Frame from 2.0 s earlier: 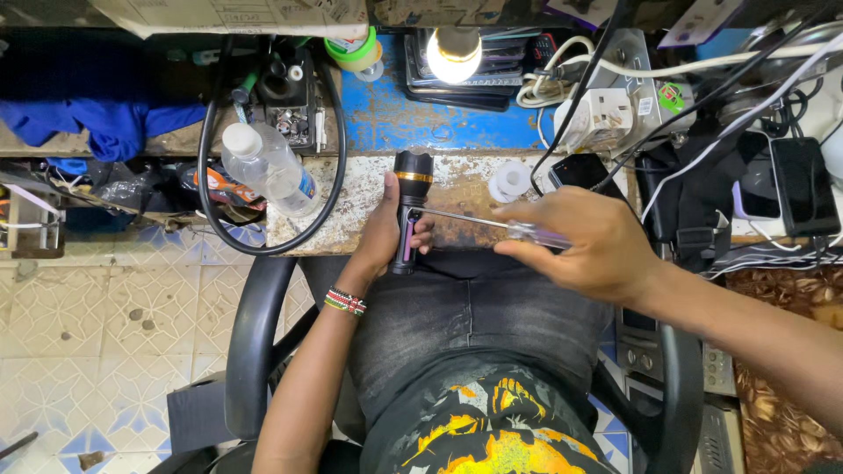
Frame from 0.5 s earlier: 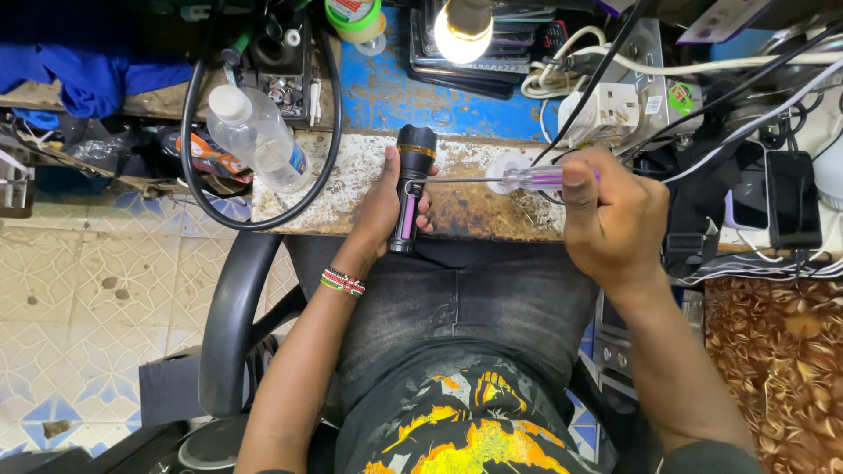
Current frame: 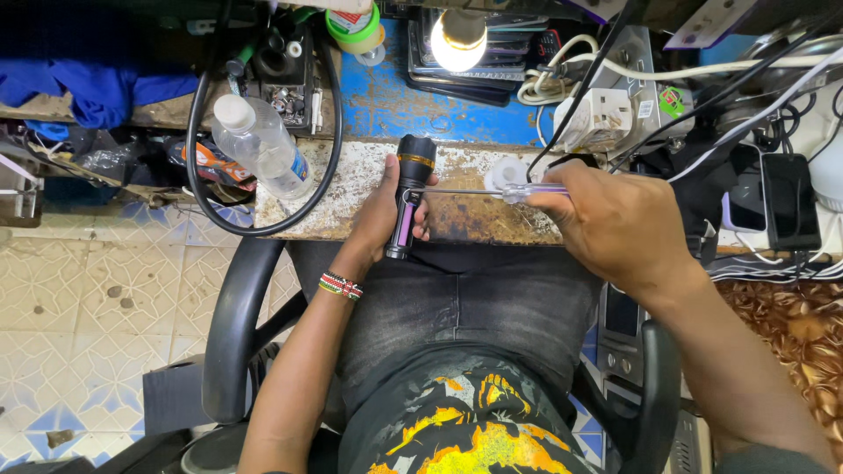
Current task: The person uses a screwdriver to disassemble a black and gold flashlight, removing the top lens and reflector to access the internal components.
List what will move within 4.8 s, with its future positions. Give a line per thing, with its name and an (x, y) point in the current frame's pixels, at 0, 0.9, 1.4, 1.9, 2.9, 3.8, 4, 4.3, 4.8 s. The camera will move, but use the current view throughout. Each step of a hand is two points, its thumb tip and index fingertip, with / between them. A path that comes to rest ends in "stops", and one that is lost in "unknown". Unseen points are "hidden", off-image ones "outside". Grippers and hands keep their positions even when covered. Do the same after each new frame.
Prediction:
black and gold flashlight: (410, 195) (405, 191) (400, 186) (403, 187) (392, 206) stops
purple-handled screwdriver: (507, 192) (489, 187) (472, 176) (455, 174) (451, 198) (469, 193) (490, 192) (493, 190) (556, 193)
black flashlight lens ring: (418, 145) (413, 141) (402, 136) (401, 136) (383, 160) (388, 155) (382, 152) (380, 149) (388, 152)
left hand: (390, 155)/(439, 184) (385, 153)/(437, 182) (403, 193)/(417, 183) (407, 196)/(423, 172) (416, 207)/(408, 192) (417, 204)/(406, 192) (413, 204)/(402, 186) (412, 207)/(406, 170) (417, 210)/(408, 180)
right hand: (534, 201)/(556, 185) (497, 197)/(512, 162) (449, 181)/(447, 176) (425, 179)/(407, 177) (405, 195)/(422, 215) (425, 191)/(409, 189) (449, 185)/(432, 181) (460, 186)/(449, 180) (503, 191)/(501, 171)

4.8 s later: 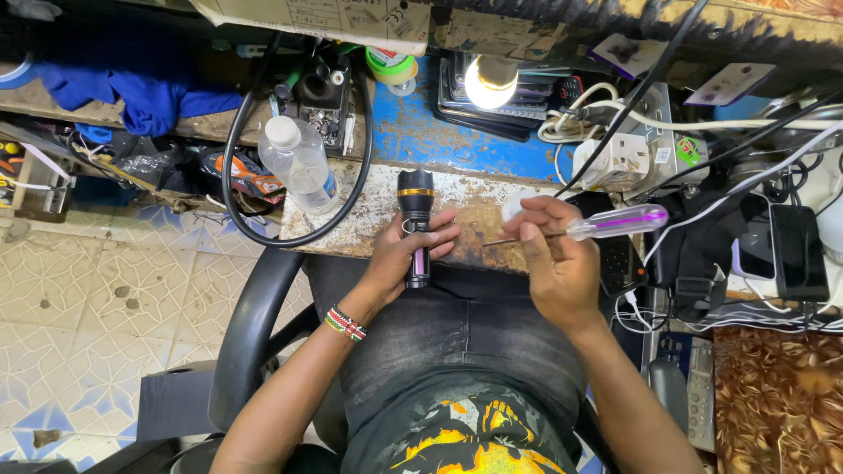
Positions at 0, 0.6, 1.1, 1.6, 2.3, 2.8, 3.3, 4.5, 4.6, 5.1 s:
black and gold flashlight: (416, 224) (414, 235) (413, 236) (413, 236) (427, 239) (423, 232) (425, 233) (414, 235) (413, 236) (406, 232)
purple-handled screwdriver: (577, 230) (582, 283) (522, 282) (519, 283) (522, 304) (524, 289) (521, 298) (503, 274) (499, 274) (504, 259)
black flashlight lens ring: (415, 179) (412, 195) (412, 195) (412, 195) (435, 211) (429, 202) (430, 206) (421, 192) (419, 193) (411, 189)
left hand: (439, 236)/(431, 206) (440, 247)/(441, 243) (432, 250)/(430, 223) (434, 249)/(431, 223) (443, 259)/(430, 232) (438, 256)/(431, 239) (442, 257)/(436, 243) (436, 248)/(433, 224) (433, 247)/(433, 224) (428, 244)/(425, 220)
right hand: (526, 225)/(525, 206) (593, 279)/(637, 268) (535, 297)/(561, 284) (535, 299)/(556, 282) (534, 302)/(523, 335) (549, 289)/(519, 274) (525, 318)/(515, 278) (530, 299)/(519, 279) (544, 301)/(516, 317) (539, 260)/(560, 273)

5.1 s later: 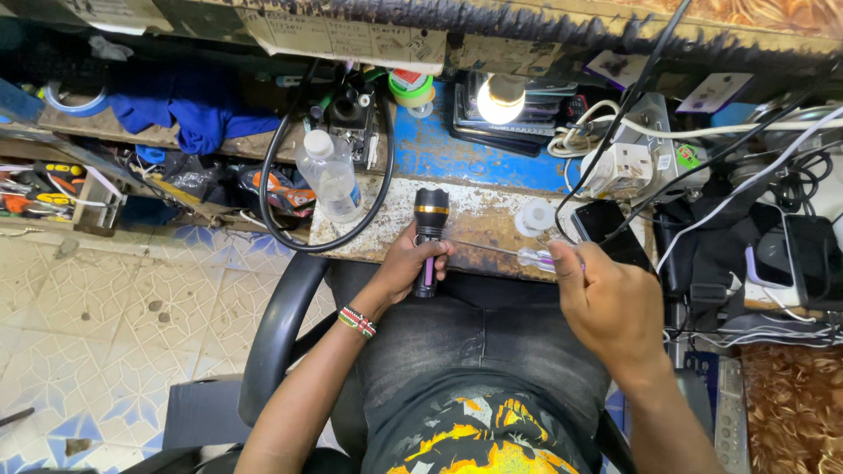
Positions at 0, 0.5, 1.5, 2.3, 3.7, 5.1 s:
black and gold flashlight: (428, 237) (430, 237) (426, 233) (428, 232) (425, 222) (419, 208)
purple-handled screwdriver: (519, 254) (514, 252) (491, 218) (508, 220) (564, 313) (489, 311)
black flashlight lens ring: (432, 198) (431, 197) (428, 192) (428, 191) (428, 181) (428, 166)
left hand: (448, 247)/(445, 226) (442, 240)/(448, 226) (428, 219)/(448, 224) (428, 217)/(449, 223) (427, 210)/(435, 218) (416, 207)/(427, 202)
right hand: (551, 253)/(572, 268) (524, 261)/(545, 215) (465, 227)/(468, 237) (466, 221)/(448, 218) (569, 298)/(551, 287) (514, 344)/(504, 323)

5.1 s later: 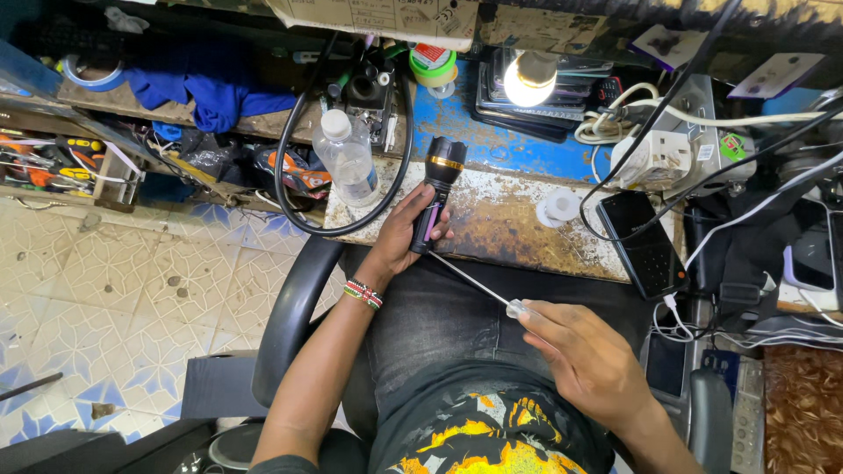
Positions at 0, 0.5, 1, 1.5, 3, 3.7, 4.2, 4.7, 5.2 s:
purple-handled screwdriver: (507, 304) (497, 313) (510, 301) (519, 290) (555, 233) (495, 250) (532, 243) (512, 243) (503, 242)
black flashlight lens ring: (448, 149) (467, 160) (455, 156) (450, 148) (444, 146) (424, 141) stops
left hand: (434, 192)/(444, 186) (448, 203)/(461, 181) (440, 197)/(453, 177) (437, 189)/(450, 175) (443, 187)/(461, 181) (448, 199)/(450, 179) (453, 200)/(456, 182) (449, 197)/(452, 183) (445, 197)/(450, 184)
right hand: (531, 340)/(523, 318) (513, 321)/(492, 342) (551, 291)/(504, 299) (582, 286)/(537, 289) (511, 233)/(510, 246) (458, 243)/(441, 237) (493, 237)/(476, 227) (467, 234)/(463, 233) (460, 234)/(447, 223)

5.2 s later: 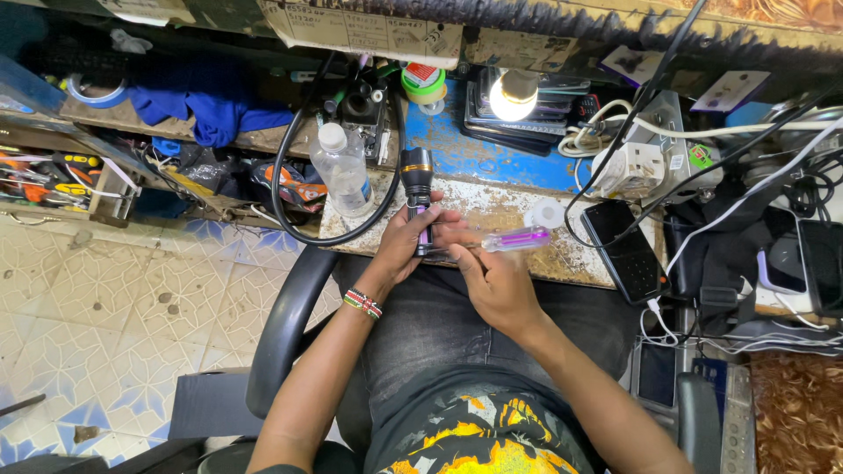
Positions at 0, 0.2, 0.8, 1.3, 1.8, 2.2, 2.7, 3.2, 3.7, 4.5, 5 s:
black and gold flashlight: (419, 200) (419, 199) (418, 199) (421, 197) (441, 207) (448, 209) (448, 205) (456, 203) (488, 226) (481, 243) (507, 306)
purple-handled screwdriver: (489, 244) (491, 245) (490, 240) (520, 234) (537, 231) (563, 247) (527, 206) (520, 221) stops
black flashlight lens ring: (415, 157) (415, 156) (416, 157) (417, 155) (448, 164) (456, 168) (455, 162) (440, 158) (477, 178) (470, 193) (497, 261)
left hand: (436, 207)/(440, 195) (437, 206)/(441, 195) (436, 206)/(440, 195) (440, 206)/(446, 195) (458, 217)/(470, 204) (463, 218)/(475, 209) (455, 211)/(470, 204) (482, 220)/(475, 205) (518, 247)/(506, 229) (491, 242)/(492, 211) (509, 276)/(528, 267)
right hand: (449, 238)/(437, 229) (446, 239)/(440, 235) (456, 241)/(441, 230) (483, 236)/(472, 226) (512, 225)/(500, 214) (532, 234)/(522, 223) (543, 244)/(530, 216) (506, 268)/(491, 262) (485, 283)/(494, 297) (479, 306)/(492, 306) (481, 325)/(475, 296)

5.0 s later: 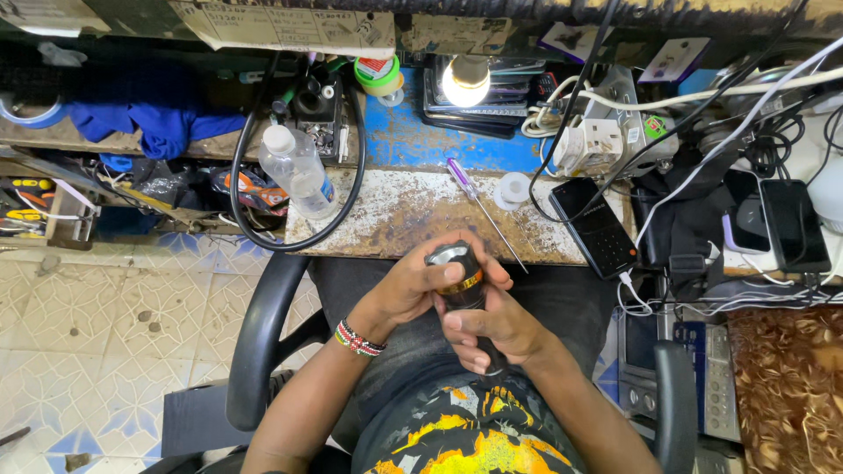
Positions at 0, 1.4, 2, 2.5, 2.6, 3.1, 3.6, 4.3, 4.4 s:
black and gold flashlight: (468, 300) (475, 267) (471, 267) (474, 267) (473, 267) (480, 288) (473, 293) (465, 294) (464, 293)
black flashlight lens ring: (450, 257) (453, 243) (452, 248) (431, 235) (427, 236) (383, 215) stops
left hand: (461, 272)/(484, 259) (478, 254)/(456, 228) (444, 228)/(452, 230) (433, 239)/(439, 232) (431, 227)/(435, 227) (384, 210)/(374, 202) (395, 224)/(374, 193) (383, 215)/(380, 205) (379, 219)/(378, 209)
right hand: (446, 320)/(438, 291) (463, 283)/(481, 255) (465, 286)/(482, 256) (459, 279)/(478, 251) (456, 277)/(477, 247) (452, 289)/(472, 264) (451, 295)/(468, 271) (447, 298)/(462, 272) (446, 299)/(461, 272)

